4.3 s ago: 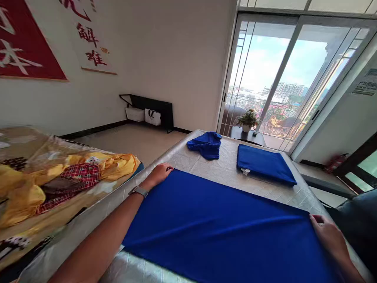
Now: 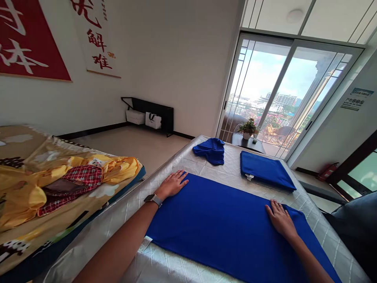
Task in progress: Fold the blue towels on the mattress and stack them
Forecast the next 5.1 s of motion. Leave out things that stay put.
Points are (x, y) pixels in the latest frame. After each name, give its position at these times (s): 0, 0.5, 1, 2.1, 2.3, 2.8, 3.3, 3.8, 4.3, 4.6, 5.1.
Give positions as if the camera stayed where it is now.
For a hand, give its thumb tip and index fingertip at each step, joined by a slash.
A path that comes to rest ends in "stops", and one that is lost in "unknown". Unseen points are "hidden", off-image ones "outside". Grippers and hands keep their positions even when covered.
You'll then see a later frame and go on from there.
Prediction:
right hand: (268, 209)/(271, 200) (290, 218)/(292, 210) (294, 217)/(294, 210) (267, 212)/(270, 203) (284, 218)/(287, 209) (293, 218)/(296, 212) (294, 219)/(299, 213) (271, 209)/(273, 201) (215, 196)/(221, 188) (255, 208)/(259, 199) (292, 218)/(296, 212)

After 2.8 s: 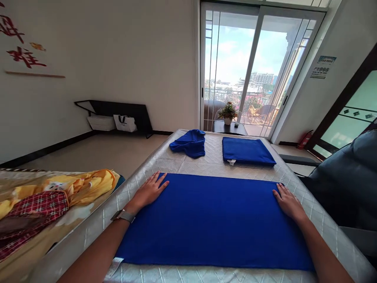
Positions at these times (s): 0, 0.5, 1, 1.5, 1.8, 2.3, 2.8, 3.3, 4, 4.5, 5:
right hand: (275, 191)/(278, 184) (276, 192)/(280, 185) (254, 189)/(256, 181) (195, 192)/(202, 181) (239, 193)/(242, 182) (274, 192)/(277, 185) (277, 191)/(280, 184) (278, 193)/(280, 185) (185, 191)/(193, 180) (243, 191)/(247, 181) (272, 191)/(276, 183)

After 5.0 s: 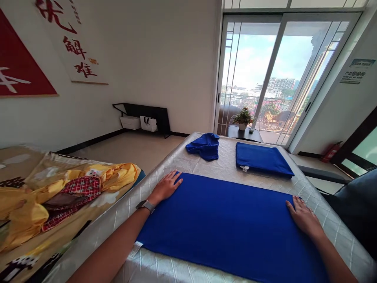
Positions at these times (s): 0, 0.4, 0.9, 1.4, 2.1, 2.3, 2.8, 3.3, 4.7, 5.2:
left hand: (183, 180)/(181, 173) (179, 175)/(180, 170) (170, 226)/(173, 204) (170, 225)/(171, 203) (170, 225)/(170, 202) (170, 224)/(170, 202) (170, 224)/(170, 202) (169, 225)/(170, 202) (169, 224)/(170, 202) (177, 220)/(178, 200)
right hand: (289, 204)/(294, 197) (291, 204)/(296, 197) (292, 205)/(297, 198) (215, 220)/(226, 203) (230, 235)/(241, 216) (279, 250)/(287, 232) (318, 282)/(314, 257) (308, 269)/(309, 248) (298, 233)/(304, 220) (296, 237)/(298, 222)

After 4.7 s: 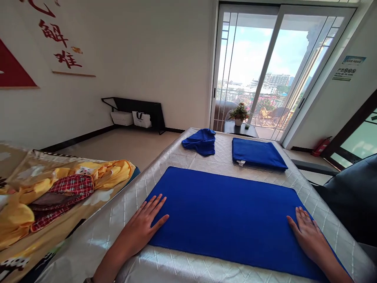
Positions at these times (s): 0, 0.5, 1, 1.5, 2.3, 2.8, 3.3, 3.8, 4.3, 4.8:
left hand: (166, 219)/(167, 198) (174, 214)/(175, 195) (198, 198)/(199, 184) (176, 170)/(175, 164) (178, 173)/(178, 167) stops
right hand: (289, 221)/(296, 209) (288, 225)/(290, 211) (289, 227)/(288, 214) (292, 233)/(290, 217) (187, 188)/(197, 177) (274, 194)/(280, 187) (283, 194)/(289, 188) (284, 195)/(289, 189) (232, 188)/(237, 179) (185, 193)/(194, 181)

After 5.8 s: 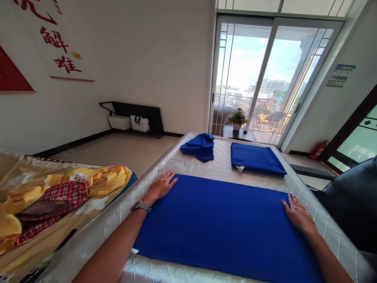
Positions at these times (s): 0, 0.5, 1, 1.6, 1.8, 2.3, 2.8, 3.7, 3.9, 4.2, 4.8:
right hand: (283, 202)/(289, 196) (279, 199)/(284, 192) (173, 224)/(184, 204) (208, 229)/(217, 209) (242, 233)/(250, 215) (308, 262)/(305, 242) (275, 235)/(273, 217) (228, 195)/(234, 184) (266, 199)/(271, 190) (285, 200)/(291, 194) (285, 201)/(291, 194)

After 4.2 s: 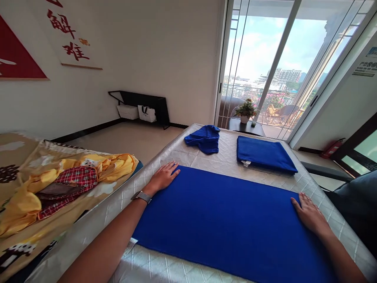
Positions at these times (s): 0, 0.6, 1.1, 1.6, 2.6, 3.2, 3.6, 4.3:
left hand: (178, 171)/(179, 164) (179, 171)/(179, 164) (179, 172)/(179, 165) (179, 171)/(179, 164) (178, 171)/(178, 163) (172, 167)/(175, 164) stops
right hand: (293, 201)/(300, 194) (293, 201)/(299, 194) (284, 197)/(286, 190) (191, 191)/(202, 178) (292, 200)/(299, 194) (292, 201)/(298, 194) (293, 201)/(299, 195) (282, 198)/(288, 190)

